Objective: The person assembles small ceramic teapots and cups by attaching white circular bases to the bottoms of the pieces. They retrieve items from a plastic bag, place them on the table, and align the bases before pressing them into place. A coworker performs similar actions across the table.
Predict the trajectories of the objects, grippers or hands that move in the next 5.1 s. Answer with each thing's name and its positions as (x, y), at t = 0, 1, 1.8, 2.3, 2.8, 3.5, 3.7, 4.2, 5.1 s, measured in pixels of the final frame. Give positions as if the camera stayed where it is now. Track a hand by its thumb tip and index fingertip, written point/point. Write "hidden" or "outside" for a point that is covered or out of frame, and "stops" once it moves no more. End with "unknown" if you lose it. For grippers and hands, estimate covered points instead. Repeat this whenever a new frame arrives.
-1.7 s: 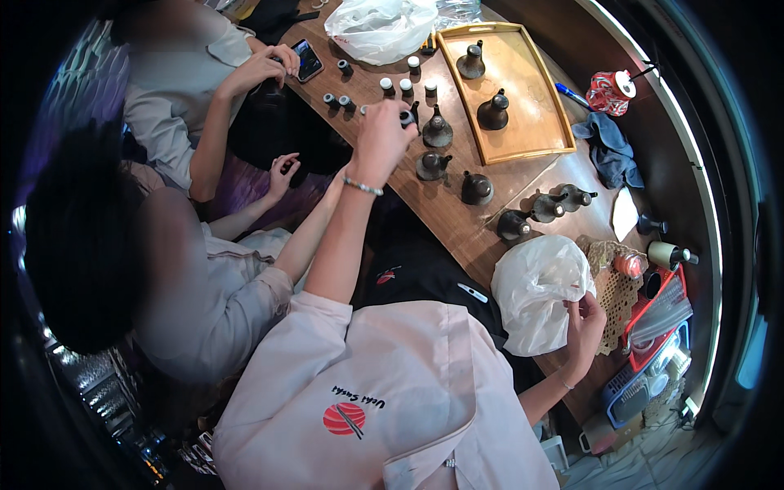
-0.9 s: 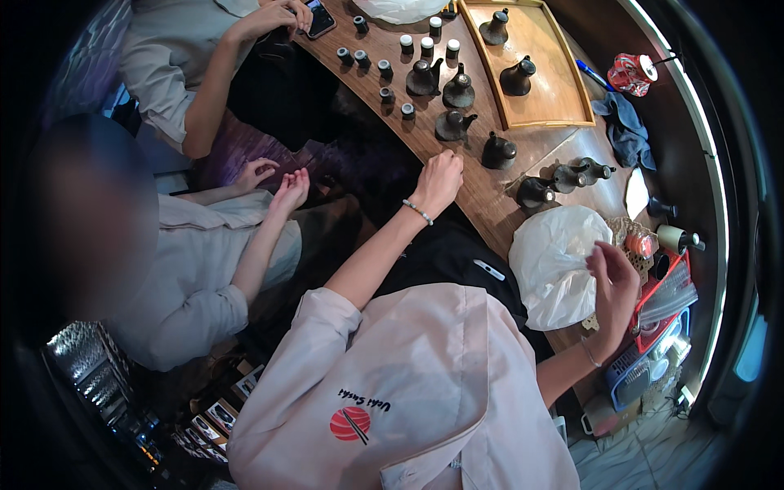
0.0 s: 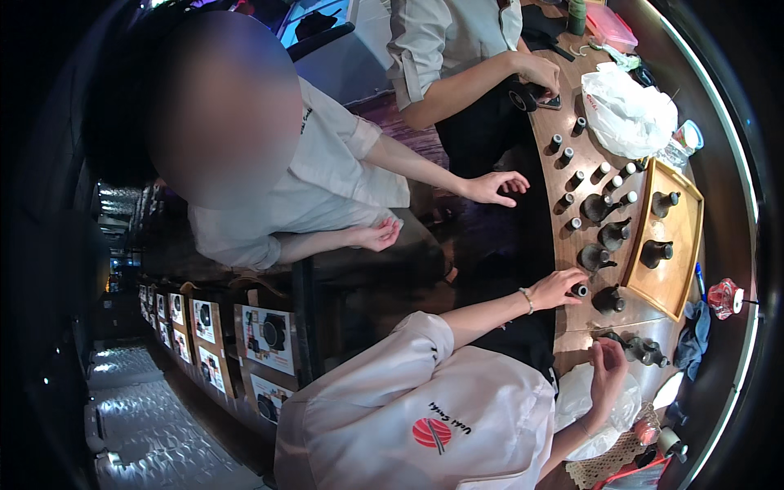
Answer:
small dark ceramic shaker: (578, 290) (583, 289) (583, 290) (583, 289) (582, 289) (581, 288) (581, 289) (580, 288) (577, 250)
small white circular base: hidden (591, 292) (590, 290) (589, 288) (584, 289) (581, 288) (581, 289) (579, 287) (573, 247)
left hand: (579, 305)/(585, 279) (577, 297)/(583, 282) (574, 296)/(581, 281) (574, 294)/(582, 281) (572, 293)/(580, 282) (569, 293)/(580, 282) (570, 294)/(579, 281) (569, 291)/(580, 279) (573, 260)/(570, 240)
right hand: (597, 343)/(596, 343) (593, 295)/(596, 295) (592, 292)/(594, 291) (591, 289)/(593, 289) (587, 289)/(589, 287) (582, 289)/(588, 289) (581, 289)/(590, 288) (584, 286)/(592, 292) (579, 404)/(588, 400)

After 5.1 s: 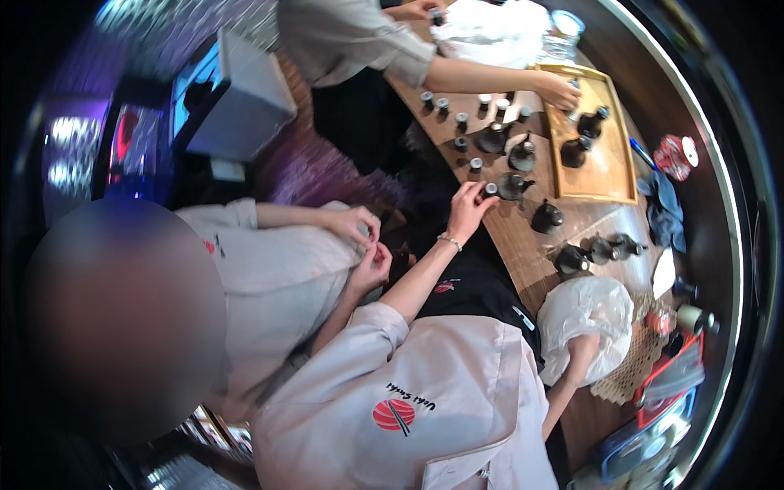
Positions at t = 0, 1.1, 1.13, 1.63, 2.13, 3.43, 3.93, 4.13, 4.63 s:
white plastic bag with red logo: (586, 325) (577, 318) (575, 319) (572, 326) (573, 333) (569, 328) (569, 329) (569, 332) (569, 347)
left hand: (497, 200)/(485, 183) (551, 309)/(549, 304) (547, 307)/(545, 302) (530, 318)/(527, 315) (530, 332)/(532, 332) (544, 342)/(538, 333) (543, 345)/(531, 331) (549, 363)/(535, 335) (534, 366)/(524, 328)
right hand: (575, 329)/(583, 321) (546, 320)/(555, 315) (550, 325)/(559, 321) (555, 353)/(568, 346) (568, 362)/(583, 357) (601, 326)/(594, 332) (582, 342)/(575, 346) (587, 348)/(582, 348) (601, 361)/(596, 362)

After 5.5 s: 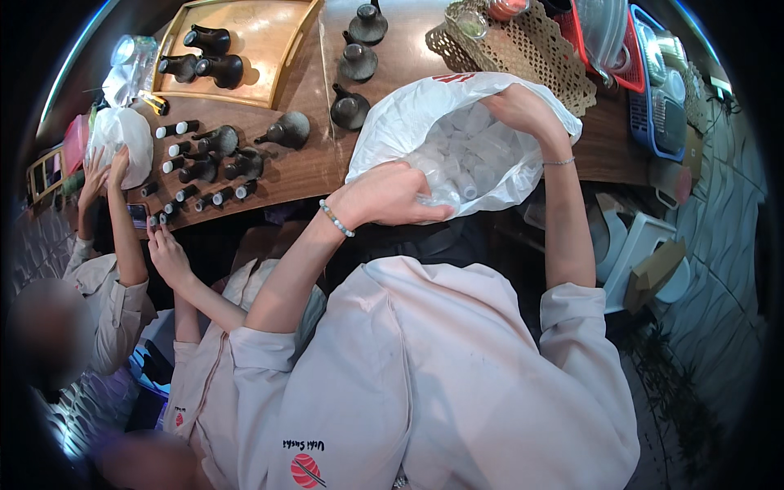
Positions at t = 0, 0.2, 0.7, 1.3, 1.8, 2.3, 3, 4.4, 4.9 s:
white plastic bag with red logo: (459, 143) (455, 136) (451, 142) (435, 150) (430, 150) (434, 147) (435, 150) stops
left hand: (447, 212)/(403, 207) (437, 204)/(391, 198) (427, 213)/(372, 209) (425, 226)/(367, 208) (419, 232)/(365, 218) (416, 231)/(369, 217) (420, 225)/(368, 215) (426, 225)/(371, 211) (478, 159)/(450, 157)
right hand: (476, 93)/(477, 92) (477, 69)/(492, 74) (467, 136)/(488, 92) (440, 156)/(435, 150) (422, 158)/(412, 142) (441, 111)/(437, 102) (452, 153)/(440, 140) (496, 132)/(491, 127) (476, 158)/(472, 141)

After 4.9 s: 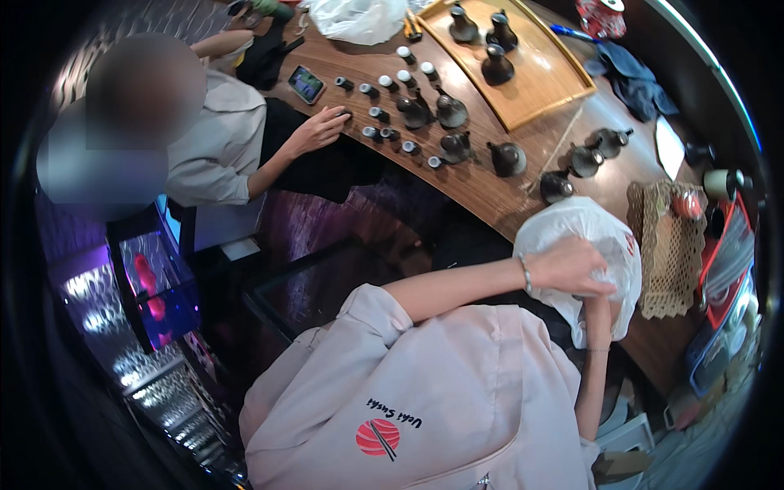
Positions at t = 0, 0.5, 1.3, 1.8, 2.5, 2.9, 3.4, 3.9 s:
white plastic bag with red logo: (581, 263) (585, 263) (582, 262) (582, 264) (582, 264) (587, 253) (590, 254) (596, 248)
left hand: (607, 292)/(587, 274) (597, 292)/(596, 264) (523, 191)/(520, 168) (451, 160)/(453, 151) (534, 235)/(545, 225) (556, 273)/(571, 271) (586, 240)/(603, 240) (580, 215)/(610, 221)
right hand: (584, 284)/(590, 270) (585, 281)/(592, 265) (611, 299)/(612, 293) (650, 295)/(649, 289) (638, 317)/(638, 320) (544, 311)/(548, 307) (539, 323)/(539, 324) (548, 328)/(548, 329)

